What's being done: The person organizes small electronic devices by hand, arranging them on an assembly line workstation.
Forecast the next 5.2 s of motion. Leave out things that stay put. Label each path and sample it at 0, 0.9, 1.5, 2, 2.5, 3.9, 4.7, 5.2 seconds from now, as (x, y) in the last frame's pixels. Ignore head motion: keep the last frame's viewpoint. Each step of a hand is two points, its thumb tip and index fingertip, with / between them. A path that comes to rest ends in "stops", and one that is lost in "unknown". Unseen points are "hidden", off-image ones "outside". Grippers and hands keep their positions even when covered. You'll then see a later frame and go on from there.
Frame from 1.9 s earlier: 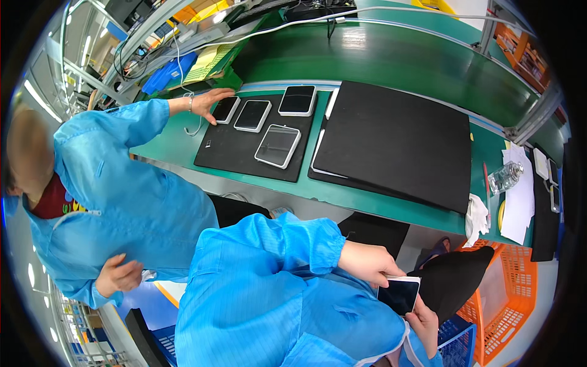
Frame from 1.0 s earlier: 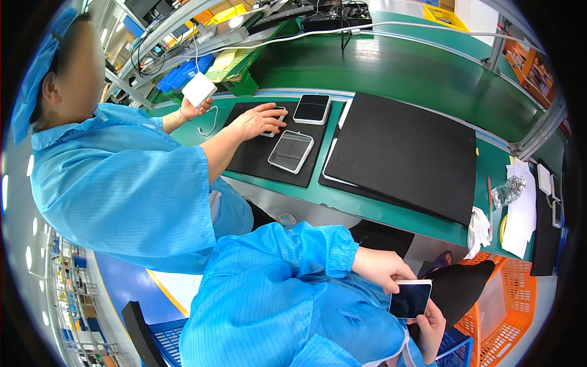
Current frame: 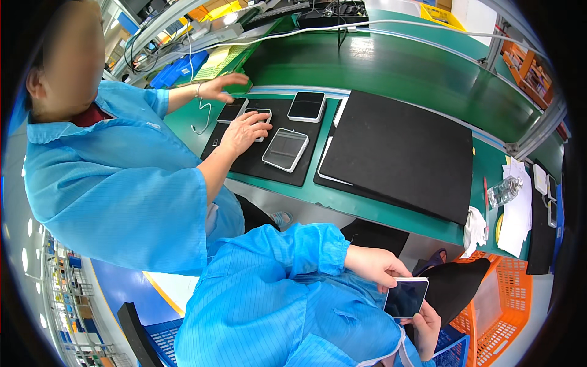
large black foam sheet: (401, 151) (401, 151) (401, 151) (401, 151) (401, 151) (421, 48) (477, 83) (488, 79)
left hand: (392, 288)/(411, 281) (390, 289)/(408, 281) (387, 289)/(412, 281) (397, 287)/(409, 275) (405, 263)/(417, 248) (331, 65)/(336, 47) (351, 61)/(375, 20) (385, 66)/(412, 35)

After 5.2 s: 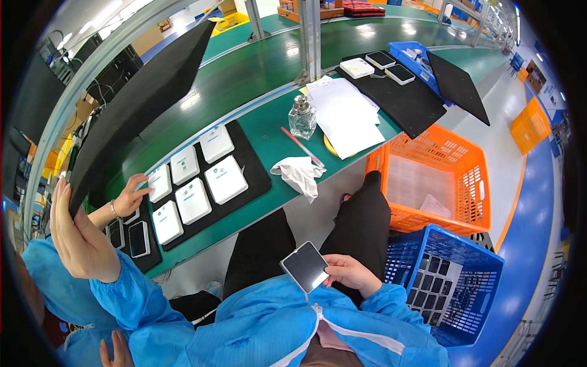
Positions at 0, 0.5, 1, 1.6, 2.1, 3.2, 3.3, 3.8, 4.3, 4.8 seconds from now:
white square device with black screen: (305, 267) (314, 266) (312, 266) (308, 267) (309, 265) (301, 277) (305, 265) (319, 276) (344, 271) (365, 278)
large black foam sheet: (147, 101) (170, 97) (161, 112) (187, 175) (191, 178) (213, 184) stops
left hand: (69, 204)/(62, 184) (81, 200)/(72, 180) (107, 182)/(100, 167) (175, 217)/(173, 202) (188, 219)/(183, 206) (277, 270)/(289, 257) (288, 265)/(293, 240) (297, 274)/(306, 252) (318, 268)/(333, 249) (327, 305)/(343, 250)
right hand: (329, 268)/(315, 262) (334, 269)/(320, 263) (332, 266)/(319, 260) (329, 267)/(316, 263) (329, 266)/(316, 262) (323, 294)/(310, 273) (320, 287)/(310, 268) (344, 284)/(336, 270) (372, 276)/(362, 263) (401, 259)/(360, 233)

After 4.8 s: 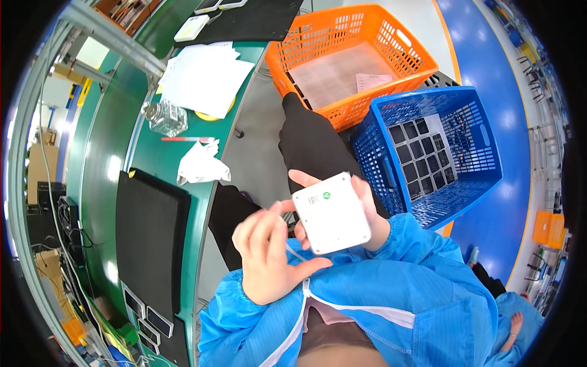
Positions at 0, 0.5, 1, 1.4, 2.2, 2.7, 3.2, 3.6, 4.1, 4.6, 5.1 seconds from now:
white square device with black screen: (331, 214) (324, 221) (325, 224) (300, 221) (313, 239) (315, 245) stops
left hand: (321, 260)/(278, 211) (320, 264)/(268, 212) (320, 266)/(279, 216) (294, 250)/(284, 214) (289, 256)/(294, 231) (286, 262)/(297, 235) (285, 261)/(295, 234) (285, 262)/(295, 234) (288, 264)/(299, 238) (287, 269)/(296, 240) (293, 263)/(297, 236)
right hand: (354, 168)/(292, 173) (348, 166)/(277, 181) (347, 171)/(276, 189) (289, 252)/(284, 197) (337, 243)/(322, 228) (344, 245)/(324, 233) (344, 240)/(330, 237) (343, 241)/(324, 231) (345, 247)/(328, 238) (346, 246)/(330, 237) (341, 245)/(324, 233)

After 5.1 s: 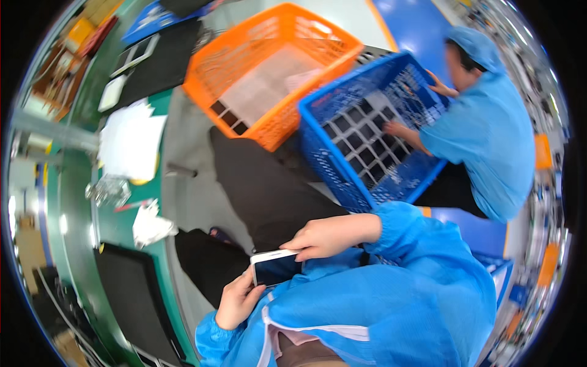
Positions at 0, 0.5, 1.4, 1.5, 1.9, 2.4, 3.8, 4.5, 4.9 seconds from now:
white square device with black screen: (276, 267) (282, 224) (283, 217) (283, 218) (283, 220) (273, 223) (270, 225) (391, 112) (393, 110)
large black foam sheet: (136, 301) (136, 301) (92, 316) (90, 319) (100, 324) (95, 301) (95, 301) (95, 301) (104, 285)
white square device with blue logo: hidden hidden (137, 281) (137, 281) (137, 281) (137, 281) (106, 306) (139, 276) (142, 279)
left hand: (264, 288)/(260, 263) (241, 282)/(217, 256) (116, 339)/(103, 327) (118, 337)/(104, 325) (140, 307)/(125, 300) (156, 293)/(124, 286) (132, 295)/(89, 310) (155, 285)/(125, 275) (130, 285)/(118, 278)
right hand: (301, 262)/(282, 254) (292, 210)/(284, 207) (297, 233)/(266, 204) (296, 232)/(265, 206) (295, 234)/(266, 209) (283, 241)/(257, 214) (277, 243)/(252, 215) (412, 104)/(383, 87) (413, 107)/(387, 87)

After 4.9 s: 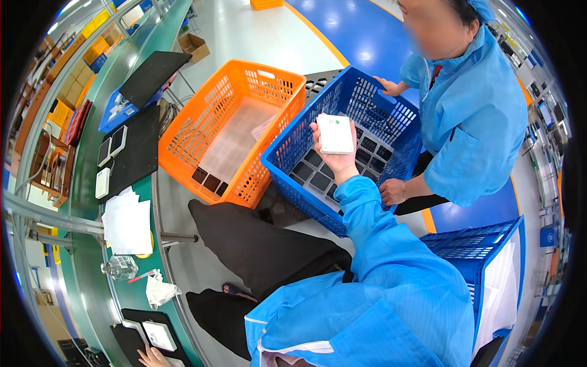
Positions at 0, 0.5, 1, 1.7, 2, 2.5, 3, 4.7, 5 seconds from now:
white square device with black screen: (335, 134) (331, 138) (317, 142) (242, 292) (251, 314) (269, 316) (240, 300) (263, 315) (250, 309)
large black foam sheet: (129, 346) (125, 349) (148, 357) (157, 352) stops
left hand: (156, 349)/(145, 345) (170, 349)/(147, 358) (194, 342)/(169, 350) (237, 333)/(215, 317) (260, 323)/(244, 306) (265, 335)/(253, 315) (253, 320)/(228, 302) (257, 334)/(244, 316) (261, 328)/(227, 308)
right hand: (354, 122)/(322, 116) (349, 125)/(319, 118) (333, 125)/(301, 125) (263, 306)/(224, 282) (264, 329)/(228, 304) (287, 305)/(264, 309) (265, 303)/(250, 296) (279, 304)/(267, 303) (272, 308)/(261, 302)

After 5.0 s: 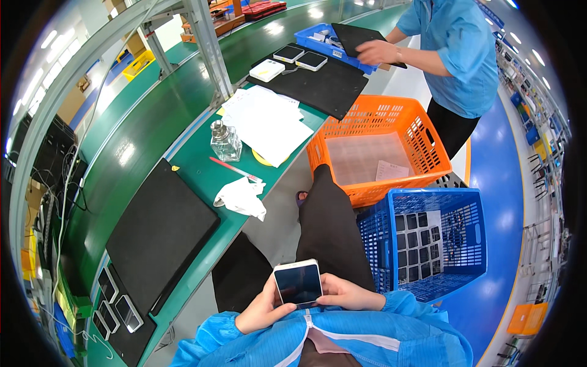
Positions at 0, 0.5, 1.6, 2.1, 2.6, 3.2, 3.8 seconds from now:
white square device with black screen: (298, 283) (303, 292) (302, 292) (301, 286) (303, 288) (308, 282) (321, 270)
left hand: (293, 304)/(280, 266) (283, 301)/(288, 285) (285, 307)/(290, 277) (283, 302)/(279, 268) (285, 302)/(283, 281) (278, 292)/(288, 275) (285, 261)/(320, 265)
right hand: (318, 298)/(307, 285) (327, 296)/(314, 285) (326, 294)/(316, 289) (328, 288)/(316, 282) (323, 291)/(315, 280) (339, 280)/(322, 272) (331, 246)/(326, 248)

